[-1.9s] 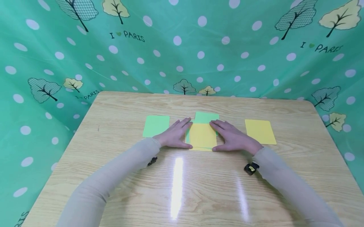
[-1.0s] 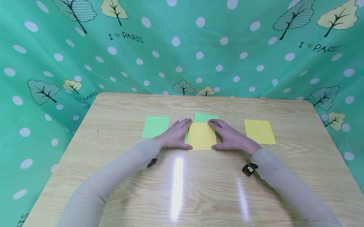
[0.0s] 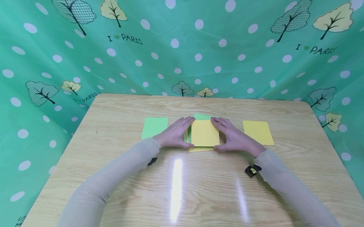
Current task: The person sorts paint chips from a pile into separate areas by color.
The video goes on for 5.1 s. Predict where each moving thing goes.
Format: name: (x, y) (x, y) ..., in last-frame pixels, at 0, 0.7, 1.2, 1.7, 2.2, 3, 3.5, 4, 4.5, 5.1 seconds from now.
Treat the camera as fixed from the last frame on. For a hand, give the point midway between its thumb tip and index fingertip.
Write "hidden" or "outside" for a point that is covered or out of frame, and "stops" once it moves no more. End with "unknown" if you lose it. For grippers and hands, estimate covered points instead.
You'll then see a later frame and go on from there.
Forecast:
yellow square paint chip: (205, 133) (214, 133) (224, 132) (235, 132) (246, 133) (257, 135) stops
left hand: (192, 133) (202, 132) (212, 131) (223, 130) (235, 131) (247, 134) (249, 132) (250, 133) (250, 133) (247, 128)
right hand: (211, 134) (221, 134) (232, 134) (243, 134) (255, 137) (265, 138) (265, 136) (264, 135) (263, 134) (262, 130)

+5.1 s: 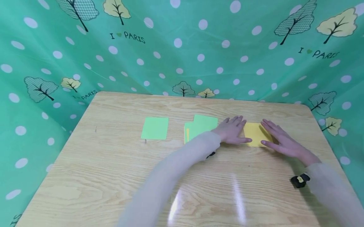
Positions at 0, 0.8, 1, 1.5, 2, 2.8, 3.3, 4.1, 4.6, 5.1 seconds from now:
left hand: (248, 130) (231, 128) (226, 129) (205, 134) (190, 135) (191, 136) (191, 136) (191, 133) (189, 131) (183, 129)
right hand: (262, 132) (244, 133) unknown

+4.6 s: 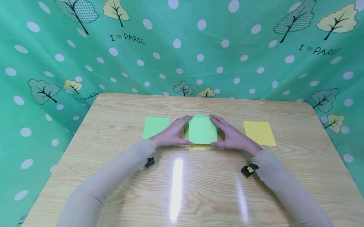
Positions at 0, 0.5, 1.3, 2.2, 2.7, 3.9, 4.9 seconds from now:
green square paint chip: (202, 131) (197, 129) (182, 125) (164, 125) (157, 127) stops
left hand: (190, 131) (184, 128) (169, 125) (152, 126) (145, 127) (144, 126) (157, 125)
right hand: (209, 131) (203, 128) (188, 125) (170, 124) (162, 125) (159, 125) (173, 122)

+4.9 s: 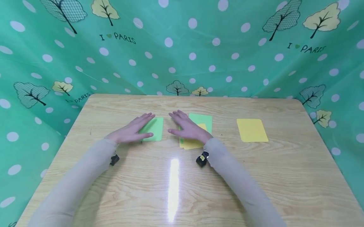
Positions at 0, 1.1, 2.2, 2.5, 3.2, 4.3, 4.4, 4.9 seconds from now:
yellow square paint chip: (195, 137) (195, 137) (195, 136) (195, 136) (195, 137) (197, 132) (198, 132) (205, 132)
right hand: (166, 121) (189, 126) (200, 136) (200, 136) (199, 136) (202, 133) (203, 132) (212, 133)

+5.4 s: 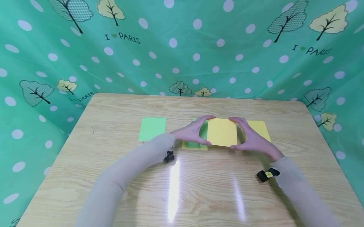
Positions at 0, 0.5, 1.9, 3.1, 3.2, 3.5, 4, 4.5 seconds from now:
yellow square paint chip: (222, 132) (236, 130) (255, 132) stops
left hand: (212, 131) (226, 128) (248, 131) (248, 131) (248, 131) (250, 128) (232, 128) (217, 132)
right hand: (229, 133) (243, 131) (263, 134) (263, 134) (263, 133) (261, 131) (256, 131) (245, 132)

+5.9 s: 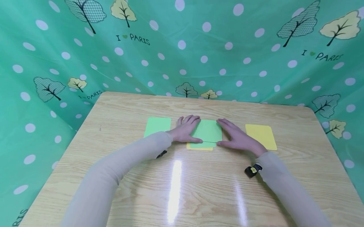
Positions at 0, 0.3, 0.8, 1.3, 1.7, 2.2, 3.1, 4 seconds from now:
green square paint chip: (209, 131) (208, 130) (208, 131) (208, 130) (205, 128) (198, 128) (182, 128) (166, 129)
left hand: (200, 130) (200, 130) (201, 130) (200, 129) (197, 127) (189, 127) (173, 127) (157, 129)
right hand: (216, 132) (215, 131) (213, 132) (213, 131) (210, 129) (203, 129) (187, 128) (171, 129)

